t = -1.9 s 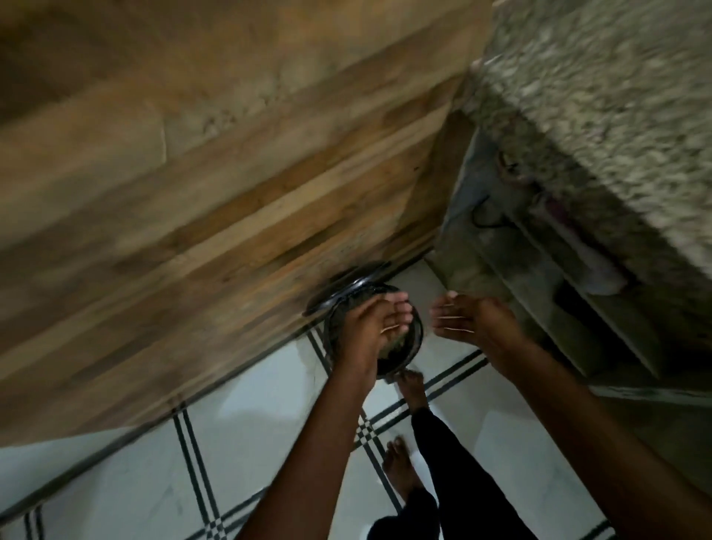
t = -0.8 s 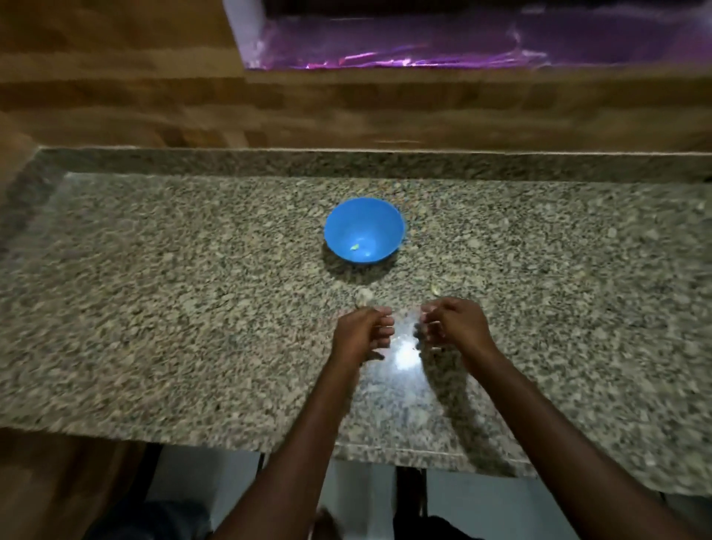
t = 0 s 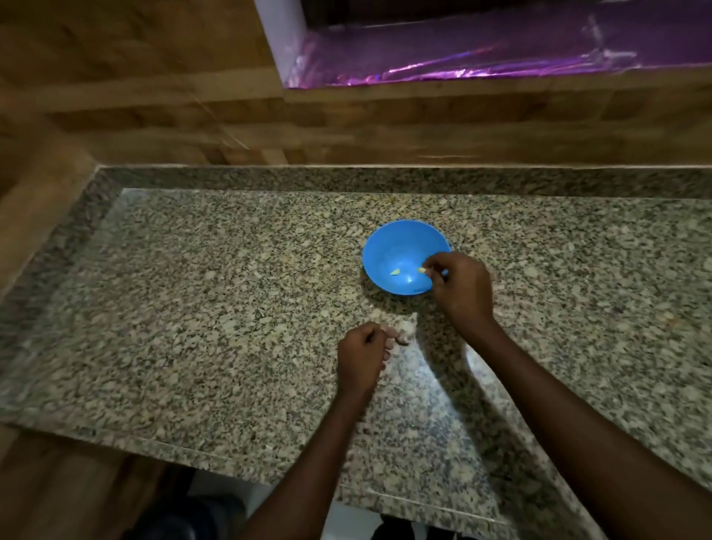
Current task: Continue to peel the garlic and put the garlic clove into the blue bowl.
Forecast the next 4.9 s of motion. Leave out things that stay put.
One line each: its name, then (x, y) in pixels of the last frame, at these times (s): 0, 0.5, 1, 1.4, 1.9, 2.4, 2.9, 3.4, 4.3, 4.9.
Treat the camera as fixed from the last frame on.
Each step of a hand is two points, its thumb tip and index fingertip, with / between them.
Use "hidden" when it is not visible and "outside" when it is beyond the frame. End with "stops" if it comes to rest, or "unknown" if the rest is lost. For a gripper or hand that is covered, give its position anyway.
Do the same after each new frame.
small peeled garlic clove: (423, 269) (401, 263) stops
garlic clove: hidden hidden hidden (430, 349) (455, 344) (472, 354) (470, 357) (467, 358) (460, 360) (473, 360)
left hand: (379, 330)/(396, 338) (397, 342)/(406, 317) (407, 348)/(408, 334) (409, 344)/(408, 328) (392, 349)/(399, 334) (441, 372)/(450, 357) (442, 374)/(450, 351) (438, 372)/(443, 347) (458, 359)/(462, 361) (464, 362)/(465, 358)
right hand: (430, 271)/(428, 268) (435, 318)/(431, 323) (425, 349)/(421, 340) (439, 354)/(427, 345) (454, 349)/(454, 347) (474, 357)/(475, 357) (478, 358)/(474, 361) (474, 364)/(481, 357) (466, 362)/(471, 364) (476, 359)/(482, 383)

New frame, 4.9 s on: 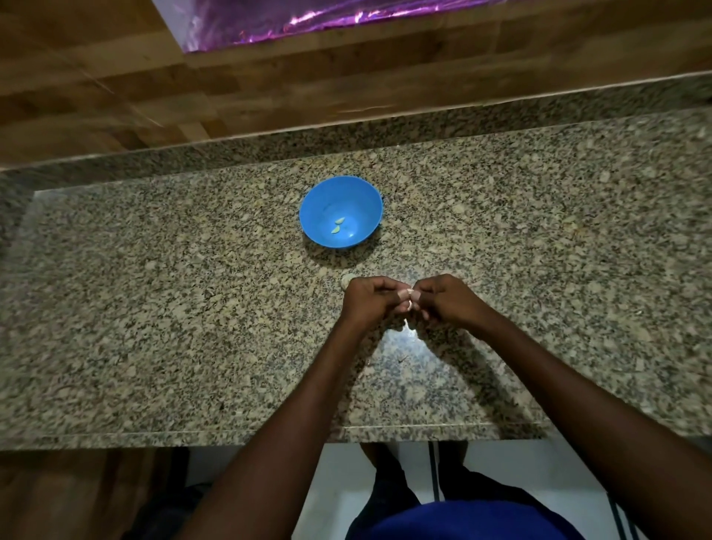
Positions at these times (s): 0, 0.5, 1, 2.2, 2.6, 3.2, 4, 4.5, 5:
right hand: (412, 292)/(418, 311) (423, 298)/(419, 310) (414, 292)/(414, 311) (409, 302)/(408, 317) (413, 303)/(414, 318) (417, 304)/(415, 319) (417, 306)/(412, 311) (410, 289)/(411, 303) (412, 294)/(417, 304)

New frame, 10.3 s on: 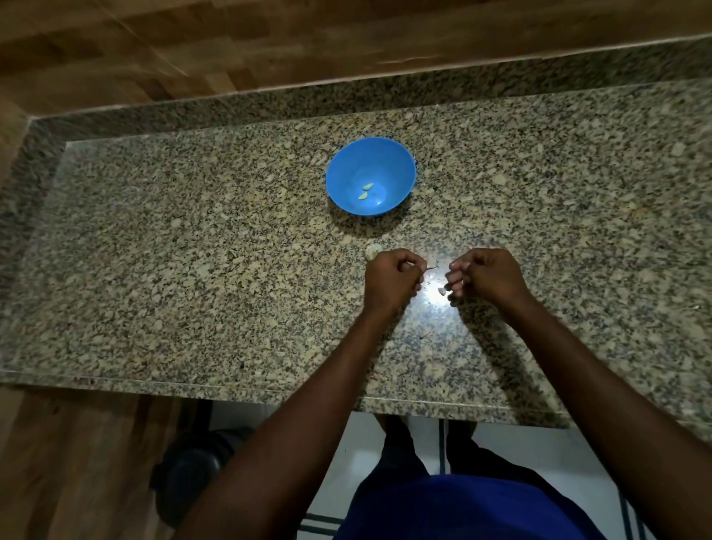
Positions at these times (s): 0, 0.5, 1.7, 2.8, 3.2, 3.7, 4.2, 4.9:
garlic clove: (456, 267) (482, 277) (471, 277) (452, 273) (456, 272) (456, 281) (456, 272) (452, 267)
left hand: (420, 267)/(424, 268) (437, 275)/(445, 272) (465, 283)/(465, 276) (442, 280)/(448, 274) (452, 277)/(450, 274) (446, 280)/(452, 276) (447, 273)/(454, 270) (447, 265)/(448, 271)
right hand: (468, 270)/(457, 276) (485, 283)/(486, 278) (474, 279)/(475, 287) (459, 278)/(460, 281) (463, 274)/(462, 278) (461, 284)/(456, 295) (459, 278)/(448, 286) (458, 271)/(455, 272)

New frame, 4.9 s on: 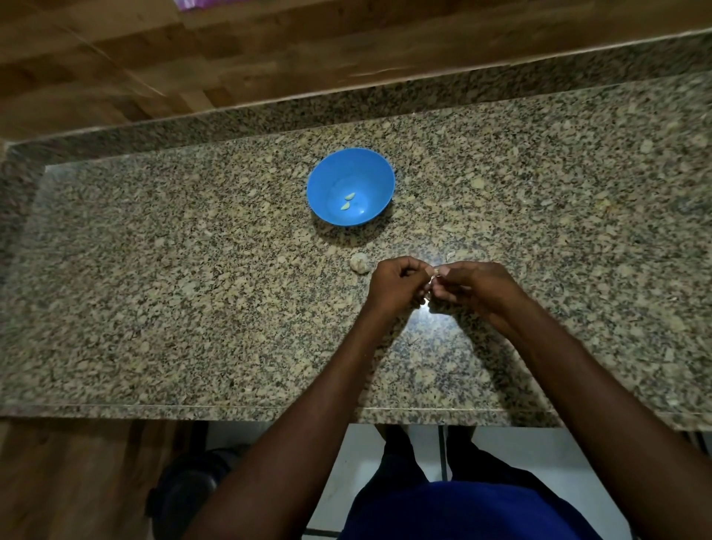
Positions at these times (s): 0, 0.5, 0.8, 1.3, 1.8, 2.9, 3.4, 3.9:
garlic clove: (435, 273) (441, 270) (443, 259) (447, 242) (426, 239) stops
garlic skin pieces: hidden (429, 296) (429, 296) (429, 296) (429, 296) (431, 297) (437, 301) (432, 322)
left hand: (430, 271)/(431, 277) (417, 277)/(417, 276) (402, 273)/(415, 273) (389, 282)/(405, 277) (392, 299)/(404, 288) (389, 293)/(399, 286) (431, 310)/(427, 300) (404, 335)/(411, 338)
right hand: (441, 276)/(438, 277) (446, 271)/(443, 273) (444, 262)/(442, 262) (452, 242)/(446, 241) (456, 291)/(445, 288) (429, 305)/(428, 296) (448, 298)/(442, 300) (433, 320)/(434, 320)

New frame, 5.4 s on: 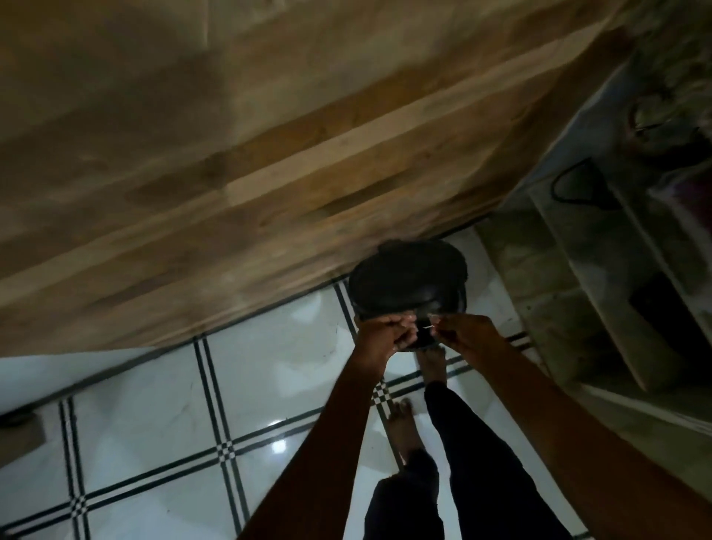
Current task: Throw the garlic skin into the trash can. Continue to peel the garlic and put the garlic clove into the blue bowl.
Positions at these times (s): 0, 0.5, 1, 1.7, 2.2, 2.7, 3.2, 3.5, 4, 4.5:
garlic skin pieces: (431, 327) (422, 307) (414, 302) hidden hidden hidden hidden hidden hidden hidden
left hand: (407, 328)/(414, 324) (390, 308)/(391, 308) (388, 308)/(388, 306) (505, 330)/(524, 325) unknown
right hand: (436, 326)/(437, 320) (418, 301)/(434, 299) (414, 293)/(421, 295) (555, 324)/(536, 328) unknown

